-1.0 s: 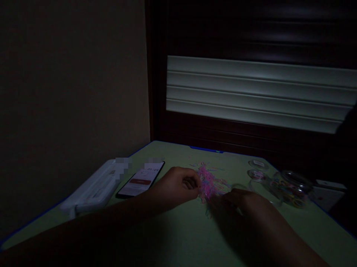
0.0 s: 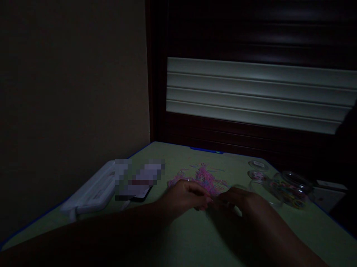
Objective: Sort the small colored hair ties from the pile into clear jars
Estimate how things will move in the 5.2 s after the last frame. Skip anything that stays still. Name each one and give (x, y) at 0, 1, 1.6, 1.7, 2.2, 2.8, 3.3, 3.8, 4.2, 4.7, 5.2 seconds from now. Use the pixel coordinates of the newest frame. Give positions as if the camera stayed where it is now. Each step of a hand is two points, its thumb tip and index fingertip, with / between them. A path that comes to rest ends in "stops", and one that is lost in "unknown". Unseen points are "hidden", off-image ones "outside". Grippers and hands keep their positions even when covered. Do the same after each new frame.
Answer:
small pink hair tie: (213, 202) (215, 199) (216, 198) (216, 198) (248, 177) hidden hidden hidden hidden hidden hidden
left hand: (213, 202)/(211, 201) (216, 199)/(213, 206) (215, 201)/(213, 207) (215, 201)/(213, 207) (215, 201)/(212, 208) (216, 201)/(212, 208) (215, 201)/(212, 208) (190, 184)/(190, 193) (184, 194)/(178, 198) (178, 190)/(177, 197) (192, 194)/(193, 199)
right hand: (223, 206)/(219, 213) (224, 208)/(219, 215) (225, 206)/(222, 214) (227, 206)/(222, 212) (270, 191)/(256, 185) (281, 194)/(268, 193) (254, 192)/(241, 193) (227, 201)/(229, 213) (228, 200)/(228, 212) (229, 201)/(228, 211) (233, 202)/(228, 209)

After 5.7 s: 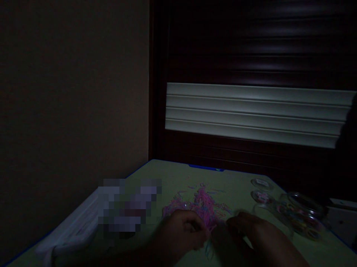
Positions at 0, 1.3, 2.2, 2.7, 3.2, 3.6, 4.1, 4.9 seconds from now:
small colored hair tie: (209, 233) (215, 237) (259, 198) (264, 201) hidden hidden hidden hidden
left hand: (210, 236)/(208, 237) (212, 245)/(210, 243) (210, 241)/(208, 242) (211, 240)/(208, 242) (211, 242)/(209, 242) (211, 240)/(209, 243) (182, 211)/(183, 219) (179, 223)/(175, 230)
right hand: (235, 234)/(230, 242) (237, 242)/(220, 238) (283, 221)/(261, 206) (286, 223)/(269, 213) (268, 219)/(253, 213) (241, 244)/(233, 253) (230, 238)/(231, 252) (229, 238)/(232, 255)

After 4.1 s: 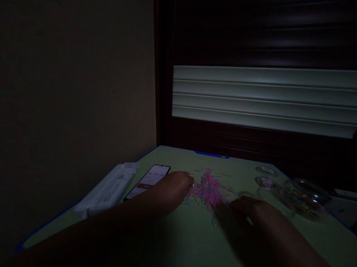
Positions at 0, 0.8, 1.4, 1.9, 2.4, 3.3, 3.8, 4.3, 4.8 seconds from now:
small pink hair tie: hidden hidden hidden hidden hidden (216, 203) (216, 209) (218, 212) (218, 212)
left hand: (190, 188)/(190, 196) (187, 199)/(184, 204) (188, 195)/(186, 203) (197, 193)/(197, 201) (201, 196)/(201, 203) (216, 207)/(213, 209) (216, 213)/(215, 213) (217, 215)/(217, 215) (217, 216)/(217, 215)
right hand: (233, 212)/(234, 223) (232, 211)/(235, 224) (233, 211)/(234, 223) (235, 212)/(235, 224) (238, 214)/(235, 224) (234, 208)/(232, 217) (231, 215)/(223, 218) (231, 214)/(229, 223) (230, 214)/(228, 224)

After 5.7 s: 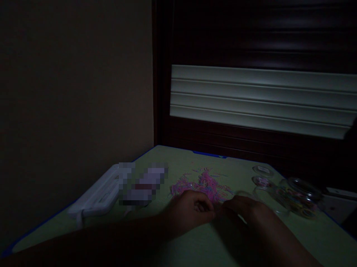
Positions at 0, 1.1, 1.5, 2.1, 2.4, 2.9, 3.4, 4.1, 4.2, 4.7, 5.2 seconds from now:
small pink hair tie: (218, 210) (261, 182) (262, 183) hidden hidden hidden hidden hidden hidden hidden hidden
left hand: (216, 216)/(214, 215) (213, 215)/(213, 216) (213, 216)/(213, 217) (215, 215)/(214, 216) (214, 214)/(213, 215) (196, 195)/(195, 202) (193, 202)/(193, 209) (189, 202)/(194, 208) (189, 202)/(194, 208) (190, 205)/(195, 209) (190, 204)/(193, 210)
right hand: (231, 216)/(223, 222) (276, 200)/(262, 193) (278, 203)/(263, 195) (243, 210)/(236, 215) (234, 214)/(231, 225) stops

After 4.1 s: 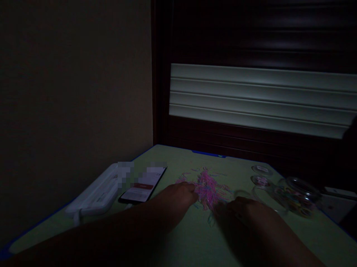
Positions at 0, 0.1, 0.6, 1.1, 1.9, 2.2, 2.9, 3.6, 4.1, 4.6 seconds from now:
small colored hair tie: hidden hidden hidden hidden (205, 197) (210, 205) (214, 206) (216, 207) (235, 192) hidden
left hand: (188, 201)/(192, 208) (187, 202)/(193, 208) (188, 205)/(194, 209) (189, 203)/(191, 209) (198, 202)/(204, 206) (209, 208)/(212, 212) (211, 212)/(214, 216) (212, 213)/(215, 217) stops
right hand: (232, 212)/(229, 224) (232, 213)/(229, 225) (232, 213)/(228, 224) (232, 214)/(228, 225) (230, 212)/(229, 224) (231, 212)/(229, 222) (228, 216)/(220, 218) (229, 217)/(221, 221) (249, 199)/(242, 203) unknown

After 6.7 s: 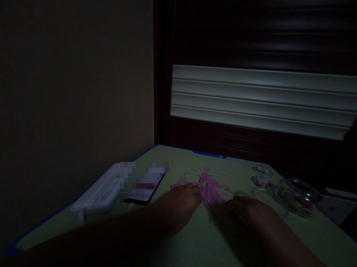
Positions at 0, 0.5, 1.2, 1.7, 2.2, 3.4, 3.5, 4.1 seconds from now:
small colored hair tie: hidden hidden (204, 203) (209, 207) (212, 211) (213, 212) (213, 213) (214, 210)
left hand: (196, 202)/(199, 208) (194, 204)/(196, 207) (200, 204)/(201, 213) (207, 209)/(210, 211) (213, 217)/(213, 212) (211, 221)/(214, 216) stops
right hand: (234, 216)/(226, 219) (233, 217)/(225, 220) (234, 216)/(227, 221) (235, 214)/(230, 219) (230, 213)/(228, 221) (234, 222)/(219, 223) (234, 223)/(219, 223) (238, 222)/(222, 221)

